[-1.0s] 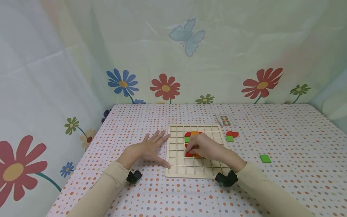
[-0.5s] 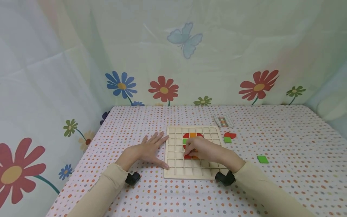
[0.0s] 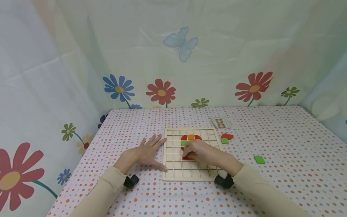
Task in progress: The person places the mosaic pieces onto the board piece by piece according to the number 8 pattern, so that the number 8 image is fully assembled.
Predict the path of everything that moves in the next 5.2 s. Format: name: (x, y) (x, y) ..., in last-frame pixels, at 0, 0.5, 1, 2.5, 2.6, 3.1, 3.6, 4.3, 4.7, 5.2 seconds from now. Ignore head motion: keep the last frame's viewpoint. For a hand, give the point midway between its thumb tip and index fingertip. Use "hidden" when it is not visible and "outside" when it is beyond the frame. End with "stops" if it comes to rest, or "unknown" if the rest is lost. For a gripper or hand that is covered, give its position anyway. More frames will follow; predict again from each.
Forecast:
green square tile: (260, 160) (260, 160) (260, 160) (249, 155) (239, 152) (204, 163) stops
right hand: (192, 159) (212, 158) (257, 159) (255, 155) (245, 154) (209, 162) (209, 164) (208, 164) (224, 147) (231, 142)

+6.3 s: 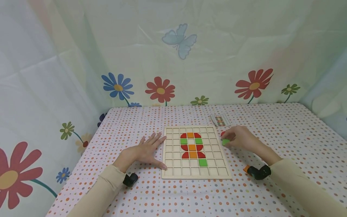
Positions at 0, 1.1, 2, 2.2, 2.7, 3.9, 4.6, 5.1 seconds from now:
green square tile: (226, 142) (186, 162) stops
red quarter-circle tile: (230, 134) (230, 134) (230, 134) (230, 134) hidden (228, 134) (227, 134) (211, 159)
right hand: (231, 144) (191, 161) (193, 163) (196, 163) (227, 143) (235, 136) (234, 139) (215, 164)

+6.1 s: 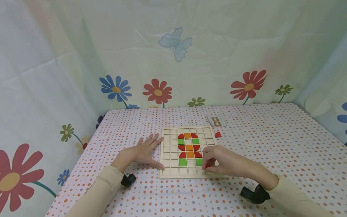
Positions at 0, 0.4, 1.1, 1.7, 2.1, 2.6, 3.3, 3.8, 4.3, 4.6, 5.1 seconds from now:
red quarter-circle tile: (208, 165) (201, 168) stops
orange square tile: (244, 168) (244, 168) (244, 168) (244, 168) (244, 167) (244, 166) (223, 160) (192, 168) (192, 170) stops
right hand: (211, 171) (206, 168) (206, 170) (205, 170) (214, 166) (250, 168) (229, 161) (197, 166) (196, 170) stops

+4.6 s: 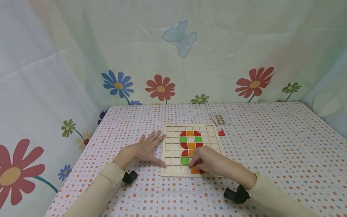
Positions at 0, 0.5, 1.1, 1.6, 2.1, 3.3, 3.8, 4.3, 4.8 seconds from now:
red quarter-circle tile: (221, 133) (221, 133) (221, 133) (221, 133) (221, 133) (215, 138) (199, 155) (196, 162) (186, 168)
right hand: (198, 169) (197, 168) (198, 169) (215, 146) (227, 134) (223, 140) (203, 157) (201, 166) (192, 167)

